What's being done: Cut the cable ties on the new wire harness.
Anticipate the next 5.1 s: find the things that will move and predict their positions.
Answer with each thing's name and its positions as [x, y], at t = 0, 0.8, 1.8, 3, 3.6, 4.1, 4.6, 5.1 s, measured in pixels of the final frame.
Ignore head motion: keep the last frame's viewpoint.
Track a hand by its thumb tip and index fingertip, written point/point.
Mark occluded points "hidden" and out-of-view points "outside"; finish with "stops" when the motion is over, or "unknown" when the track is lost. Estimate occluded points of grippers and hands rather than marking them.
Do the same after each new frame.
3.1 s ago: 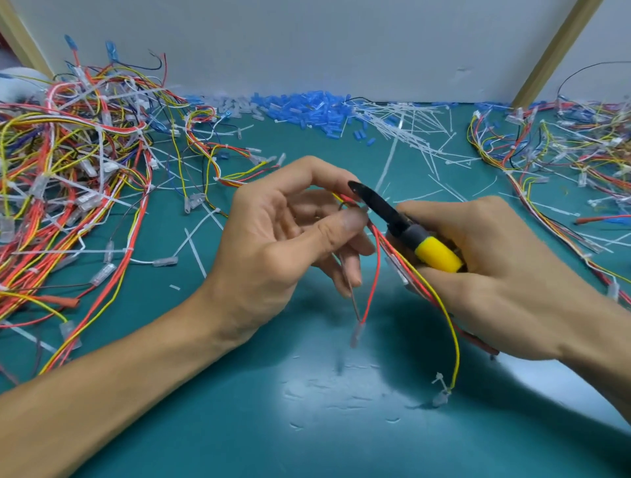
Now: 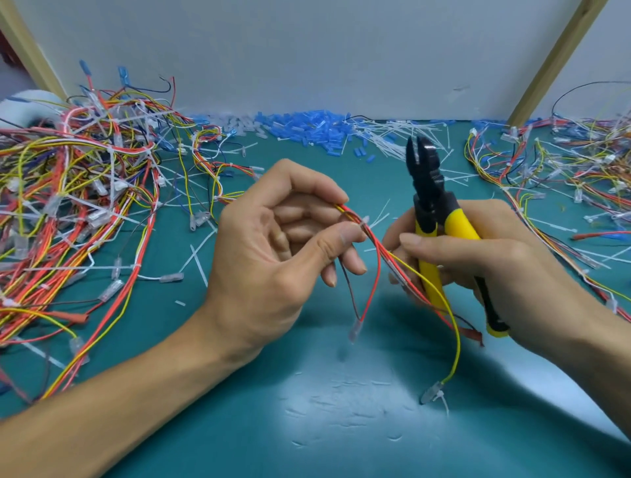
yellow-handled wire cutters: [442, 217] [527, 182] [409, 241] [392, 255] [406, 248] [406, 244] [492, 166] [412, 242]
red and yellow wire harness: [355, 219] [353, 157] [346, 203] [318, 229] [338, 232] [346, 241] [345, 243] [357, 250]
left hand: [357, 225]/[336, 203] [267, 243]/[267, 207] [283, 230]/[313, 226] [335, 219]/[337, 213] [326, 204]/[337, 218] [332, 209]/[336, 216] [317, 200]/[319, 208] [341, 217]/[339, 225]
right hand: [392, 250]/[385, 247] [480, 169]/[473, 171] [391, 279]/[421, 241] [366, 292]/[403, 255] [380, 288]/[403, 287] [412, 283]/[406, 269] [472, 219]/[447, 202] [422, 276]/[395, 251]

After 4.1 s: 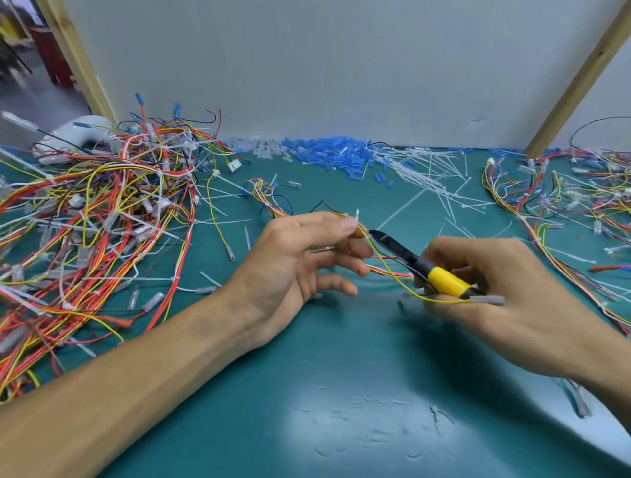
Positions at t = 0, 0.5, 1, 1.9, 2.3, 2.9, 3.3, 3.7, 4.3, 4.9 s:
yellow-handled wire cutters: [426, 269] [509, 200] [431, 267] [422, 278] [426, 279] [425, 277] [430, 277] [428, 277] [425, 273] [421, 272]
red and yellow wire harness: [370, 264] [368, 266] [380, 273] [376, 276] [379, 275] [379, 277] [377, 279] [375, 280] [370, 283] [367, 281]
left hand: [358, 234]/[361, 241] [343, 224]/[345, 232] [366, 242]/[364, 249] [375, 248]/[373, 242] [371, 246]/[369, 241] [374, 244]/[373, 240] [374, 244]/[372, 238] [371, 243]/[370, 240] [377, 246]/[371, 241] [371, 240]/[367, 235]
right hand: [431, 306]/[426, 293] [489, 248]/[466, 230] [441, 300]/[416, 275] [420, 318]/[407, 311] [423, 324]/[415, 316] [403, 306]/[423, 312] [405, 304]/[422, 315] [399, 295]/[425, 315] [411, 292]/[427, 305] [397, 282]/[415, 301]

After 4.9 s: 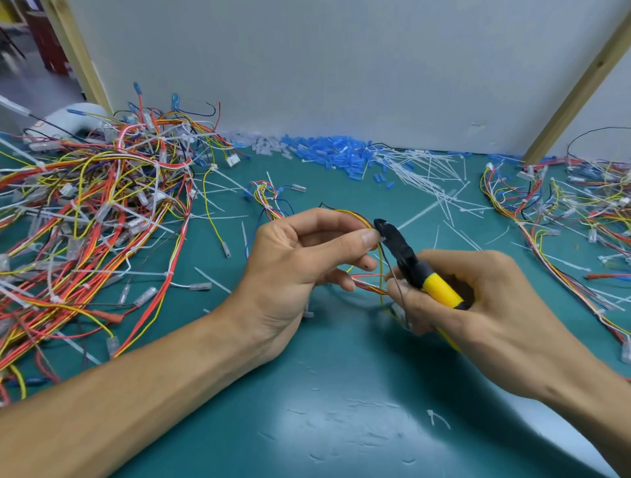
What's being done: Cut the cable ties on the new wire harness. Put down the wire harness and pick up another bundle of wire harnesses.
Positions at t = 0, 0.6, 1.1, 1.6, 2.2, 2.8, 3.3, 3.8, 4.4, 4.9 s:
yellow-handled wire cutters: [422, 274] [424, 277] [431, 279] [430, 275] [436, 275] [468, 253] [486, 235] [482, 254] [535, 201] [471, 269]
red and yellow wire harness: [367, 282] [367, 288] [372, 292] [367, 289] [371, 294] [387, 289] [350, 222] [381, 321] [435, 182] [330, 179]
left hand: [373, 240]/[369, 235] [370, 239]/[368, 233] [374, 238]/[371, 235] [376, 242]/[372, 238] [373, 242]/[371, 239] [385, 269]/[378, 263] [386, 317]/[396, 302] [437, 380]/[441, 400] [391, 216]/[393, 180] [311, 196]/[304, 161]
right hand: [398, 284]/[414, 303] [393, 288]/[421, 313] [402, 295]/[425, 311] [403, 286]/[428, 301] [407, 288]/[435, 302] [431, 260]/[445, 281] [448, 240]/[452, 259] [405, 289]/[463, 275] [446, 220]/[489, 214] [438, 290]/[430, 289]

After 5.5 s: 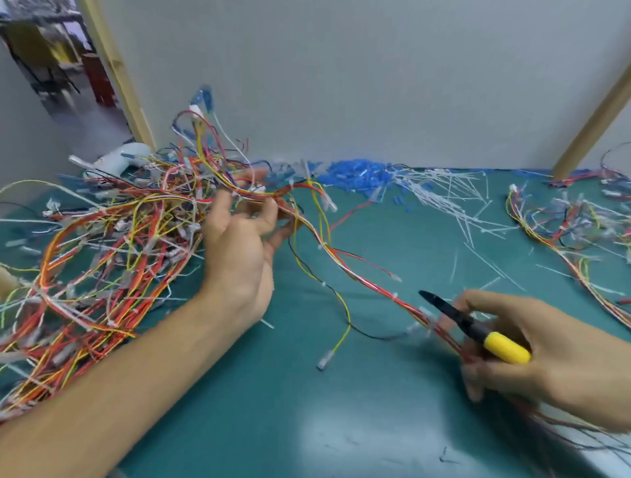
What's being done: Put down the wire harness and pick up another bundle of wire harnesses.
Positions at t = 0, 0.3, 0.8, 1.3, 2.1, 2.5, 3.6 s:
yellow-handled wire cutters: [479, 332] [510, 316] [556, 275] outside outside [451, 274] [450, 290]
red and yellow wire harness: [320, 241] [347, 268] [368, 251] [500, 271] outside stops
red and yellow wire harness: [192, 258] [192, 258] [192, 258] [192, 258] [192, 258] [192, 258] [187, 323]
left hand: [277, 210]/[268, 179] [268, 214]/[249, 180] [283, 218]/[276, 181] [397, 184]/[410, 157] [421, 220]/[430, 218] [166, 188]/[178, 183] [213, 267]/[212, 226]
right hand: [462, 378]/[445, 337] [473, 353]/[505, 361] [515, 265]/[499, 259] [590, 334]/outside [627, 353]/outside [457, 294]/[473, 297] [447, 302]/[470, 303]

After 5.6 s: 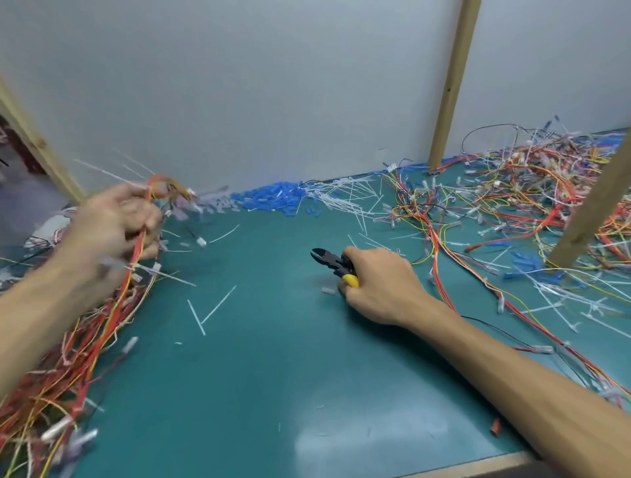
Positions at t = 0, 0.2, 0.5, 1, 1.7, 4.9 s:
yellow-handled wire cutters: [340, 268] [339, 266] [354, 269] [352, 271] [438, 214] [410, 217]
red and yellow wire harness: hidden [165, 283] [303, 293] [300, 330] [342, 270] [325, 262]
right hand: [344, 277]/[353, 271] [343, 278]/[355, 273] [321, 253]/[321, 266] [316, 272]/[328, 274] [408, 195]/[418, 192] [371, 226]/[378, 188]

